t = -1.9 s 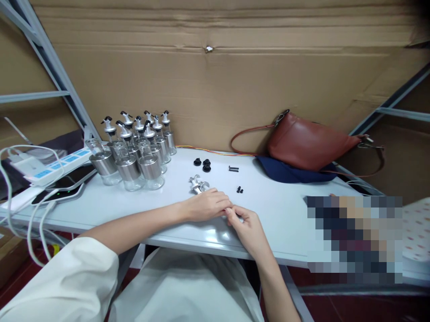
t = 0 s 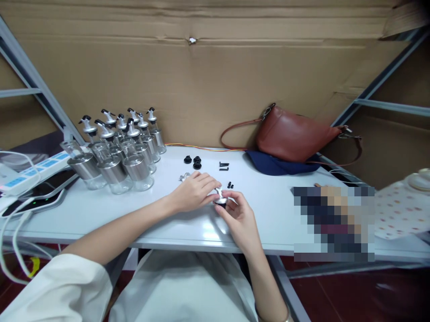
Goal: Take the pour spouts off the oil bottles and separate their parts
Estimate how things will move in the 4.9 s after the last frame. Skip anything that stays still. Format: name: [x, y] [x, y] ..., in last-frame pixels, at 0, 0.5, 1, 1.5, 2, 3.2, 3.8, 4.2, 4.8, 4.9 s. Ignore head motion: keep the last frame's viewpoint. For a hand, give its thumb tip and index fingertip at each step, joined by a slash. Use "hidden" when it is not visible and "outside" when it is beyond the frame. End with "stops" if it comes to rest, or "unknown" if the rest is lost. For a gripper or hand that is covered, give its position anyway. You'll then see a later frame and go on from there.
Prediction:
silver metal spout body: [220, 198] [222, 193] [223, 198] [249, 200] [248, 199] [251, 199] [222, 204] [220, 198] [223, 205] [224, 204]
small black spout tip: [212, 190] [213, 186] [219, 188] [224, 190] [229, 191] hidden hidden hidden hidden hidden
left hand: [219, 195]/[219, 188] [216, 189]/[213, 184] [218, 196]/[208, 194] [215, 176]/[213, 185] [225, 194]/[227, 196] [232, 187]/[235, 190] [227, 216]/[224, 199] [223, 212]/[214, 199] [220, 212]/[215, 204] [220, 209]/[214, 202]
right hand: [218, 205]/[223, 197] [224, 200]/[226, 191] [224, 199]/[222, 198] [242, 197]/[249, 201] [245, 196]/[247, 197] [244, 197]/[249, 198] [231, 197]/[226, 203] [224, 198]/[224, 208] [227, 199]/[228, 220] [229, 198]/[227, 219]

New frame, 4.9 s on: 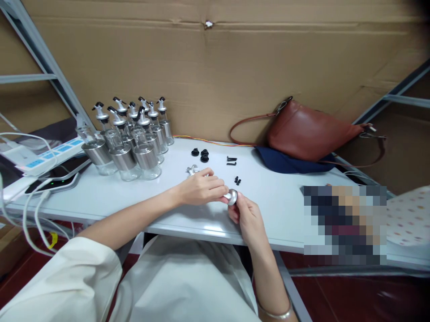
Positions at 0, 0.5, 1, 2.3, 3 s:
silver metal spout body: [231, 197] [234, 195] [226, 191] [192, 143] [208, 160]
black ribbed stopper: [237, 196] [239, 200] [232, 198] [195, 154] hidden
left hand: [227, 201]/[221, 194] [229, 198]/[218, 191] [226, 179]/[209, 192] [187, 146]/[189, 144] [204, 163]/[205, 161]
right hand: [237, 191]/[233, 211] [239, 197]/[233, 206] [232, 203]/[227, 201] [195, 157]/[191, 157] [210, 162]/[211, 165]

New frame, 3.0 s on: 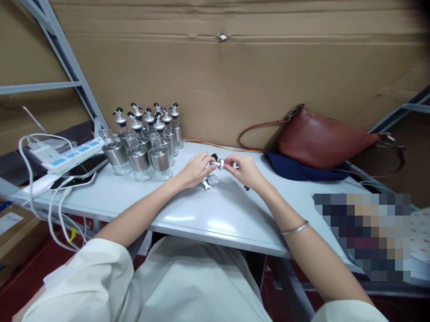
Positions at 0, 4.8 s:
right hand: [221, 166]/[222, 169] [262, 168]/[253, 169]

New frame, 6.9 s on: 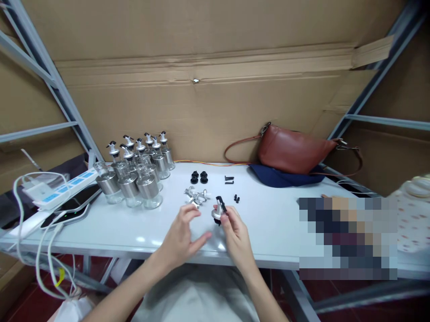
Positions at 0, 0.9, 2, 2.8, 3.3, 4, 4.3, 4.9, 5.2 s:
silver metal spout body: [218, 213] [211, 227] [207, 194] [210, 209] [212, 209] [221, 219] [219, 217] [216, 210] [216, 207]
black spout lever: [221, 204] [212, 215] [215, 184] [212, 198] [223, 188] [232, 178] [234, 185] [229, 184] [230, 183]
small black spout tip: hidden hidden hidden hidden hidden [221, 209] [216, 208] [215, 200] [219, 199]
black ribbed stopper: [217, 221] [209, 236] [201, 200] hidden hidden hidden hidden hidden hidden
left hand: [205, 230]/[200, 214] [214, 241]/[216, 229] [208, 201]/[206, 194] [219, 220]/[208, 218] [216, 222]/[212, 220] [228, 227]/[221, 213] [228, 226]/[221, 214] [223, 217]/[223, 209] [223, 215]/[219, 212]
right hand: [222, 214]/[214, 211] [216, 219]/[209, 214] [209, 186]/[208, 190] [211, 204]/[210, 197] [215, 200]/[204, 199] [236, 173]/[236, 177] [237, 180]/[237, 183] [231, 180]/[227, 184] [213, 191]/[221, 200]

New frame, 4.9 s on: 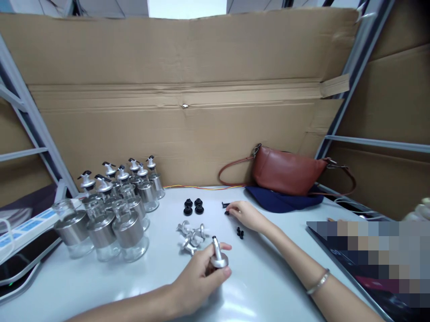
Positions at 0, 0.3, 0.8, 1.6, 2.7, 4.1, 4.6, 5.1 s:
silver metal spout body: [218, 257] [219, 255] [222, 261] [222, 260] [222, 260] [204, 226] [215, 216] [220, 198]
small black spout tip: [214, 238] [219, 237] [222, 230] [226, 220] [240, 230] hidden hidden hidden
black ribbed stopper: hidden hidden hidden hidden hidden [199, 225] [207, 220] [182, 210]
left hand: [230, 270]/[227, 254] [230, 269]/[223, 261] [236, 280]/[229, 265] [233, 277]/[229, 263] [233, 277]/[226, 262] [199, 225]/[199, 222] [204, 205]/[198, 226] [175, 207]/[181, 208]
right hand: [230, 209]/[226, 213] [214, 233]/[224, 241] [217, 220]/[231, 231] [236, 217]/[234, 219] [247, 229]/[240, 230] [207, 225]/[215, 242] [218, 226]/[218, 222] [226, 201]/[222, 201]

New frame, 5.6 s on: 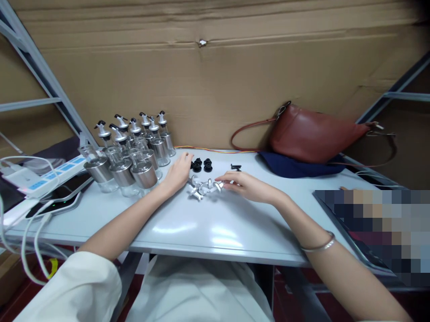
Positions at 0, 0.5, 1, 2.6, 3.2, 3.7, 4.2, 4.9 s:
silver metal spout body: [219, 185] [212, 189] [213, 192] hidden hidden hidden hidden hidden
glass oil bottle with pour spout: [122, 148] [122, 148] [122, 148] hidden hidden [102, 176] [130, 207] [213, 227]
left hand: [186, 167]/[194, 158] [213, 206]/[214, 176] [212, 199]/[215, 193] unknown
right hand: [222, 185]/[214, 184] [218, 195]/[214, 182] [216, 197]/[214, 191] [226, 178]/[216, 170] [225, 177]/[216, 170] [225, 177]/[215, 171] [225, 177]/[215, 172] [228, 176]/[218, 170]

